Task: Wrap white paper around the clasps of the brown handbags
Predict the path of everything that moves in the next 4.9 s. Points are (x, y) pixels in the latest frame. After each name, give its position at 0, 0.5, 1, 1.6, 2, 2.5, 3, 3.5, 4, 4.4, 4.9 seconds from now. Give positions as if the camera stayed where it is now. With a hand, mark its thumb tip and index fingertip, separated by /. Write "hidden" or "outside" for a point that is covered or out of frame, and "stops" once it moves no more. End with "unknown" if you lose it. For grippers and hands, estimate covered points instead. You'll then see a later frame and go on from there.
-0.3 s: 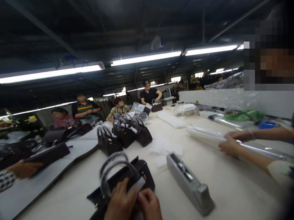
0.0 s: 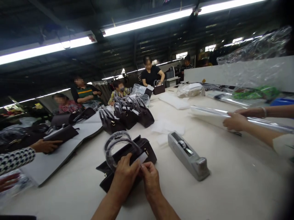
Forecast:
brown handbag with plastic-wrapped handles: (128, 164) (127, 162) (129, 162) (129, 163) (128, 162) (127, 165) (129, 168) (131, 171) (130, 170) (129, 174) (133, 201)
white paper strip: (142, 158) (141, 158) (142, 158) (143, 158) (143, 158) (136, 164) (130, 171) (131, 176) (130, 176) (130, 177) (127, 213)
left hand: (137, 166)/(139, 160) (137, 166)/(139, 160) (137, 165)/(139, 160) (137, 166)/(140, 160) (137, 165)/(139, 160) (120, 172)/(124, 160) (115, 188)/(97, 181) (112, 186)/(101, 177) (113, 186)/(108, 179) (108, 193)/(109, 184) (101, 219)/(106, 209)
right hand: (142, 164)/(143, 168) (143, 165)/(148, 157) (143, 164)/(145, 161) (144, 164)/(145, 165) (142, 164)/(138, 166) (140, 165)/(140, 167) (144, 159)/(147, 150) (146, 169)/(155, 152) (142, 168)/(154, 144) (150, 162)/(157, 146) (164, 207)/(166, 166)

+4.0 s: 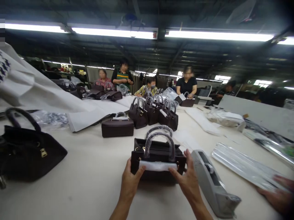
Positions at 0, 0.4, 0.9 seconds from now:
brown handbag with plastic-wrapped handles: (158, 160) (156, 163) (156, 188)
white paper strip: (158, 166) (157, 167) (149, 194)
left hand: (143, 165)/(135, 156) (137, 168)/(134, 161) (128, 185)/(127, 179)
right hand: (172, 165)/(188, 151) (182, 165)/(190, 154) (189, 213)/(197, 177)

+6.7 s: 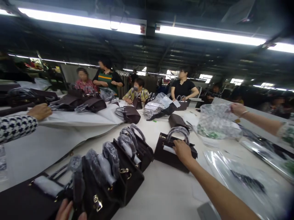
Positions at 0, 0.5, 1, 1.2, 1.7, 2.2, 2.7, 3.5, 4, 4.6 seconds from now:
brown handbag with plastic-wrapped handles: (174, 152) (180, 162) outside hidden hidden hidden outside outside outside outside
white paper strip: (170, 149) (180, 161) outside hidden hidden hidden hidden hidden hidden outside
right hand: (175, 146)/(174, 144) (177, 154)/(178, 151) outside outside unknown

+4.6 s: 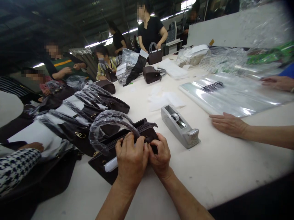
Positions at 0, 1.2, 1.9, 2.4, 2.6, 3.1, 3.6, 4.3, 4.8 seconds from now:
brown handbag with plastic-wrapped handles: (123, 152) (127, 147) (126, 147) (125, 146) (126, 147) (126, 150) stops
white paper strip: (112, 164) (113, 157) (111, 157) (110, 157) (110, 157) (110, 161) stops
left hand: (145, 144)/(144, 138) (143, 135)/(144, 136) (142, 137)/(141, 136) (142, 137)/(142, 135) (141, 138)/(141, 134) (144, 141)/(143, 136) (142, 140)/(142, 130) (140, 139)/(142, 128) (140, 139)/(142, 132)
right hand: (150, 145)/(151, 145) (153, 138)/(148, 129) (151, 136)/(148, 130) (150, 135)/(146, 131) (150, 135)/(145, 129) (152, 138)/(146, 132) (150, 137)/(146, 131) stops

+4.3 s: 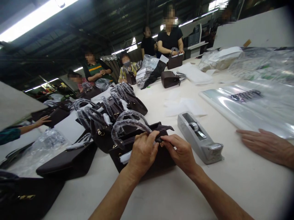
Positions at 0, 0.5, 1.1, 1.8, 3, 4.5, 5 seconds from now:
white paper strip: (126, 158) (126, 158) (125, 157) (127, 159) (124, 168) stops
left hand: (156, 143)/(158, 133) (156, 143)/(158, 137) (156, 142)/(159, 135) (156, 142)/(159, 139) (159, 150)/(162, 140) (157, 147)/(160, 138) (158, 146)/(161, 137)
right hand: (166, 142)/(161, 138) (165, 143)/(161, 137) (164, 141)/(163, 129) (165, 141)/(164, 128) (166, 148)/(162, 133) (167, 146)/(161, 131) (167, 146)/(163, 129)

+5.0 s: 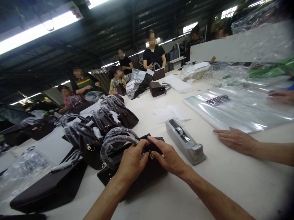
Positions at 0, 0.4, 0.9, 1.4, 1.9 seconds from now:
brown handbag with plastic-wrapped handles: (131, 166) (132, 167) (130, 166) (124, 164) (125, 179)
white paper strip: (115, 180) (114, 180) (110, 181) (117, 181) (123, 181)
left hand: (147, 154)/(149, 145) (147, 154)/(151, 146) (145, 158)/(149, 146) (143, 164)/(148, 145) (93, 197)/(93, 181)
right hand: (156, 153)/(150, 137) (155, 154)/(148, 136) (154, 159)/(150, 139) (152, 157)/(149, 143) (148, 165)/(150, 146)

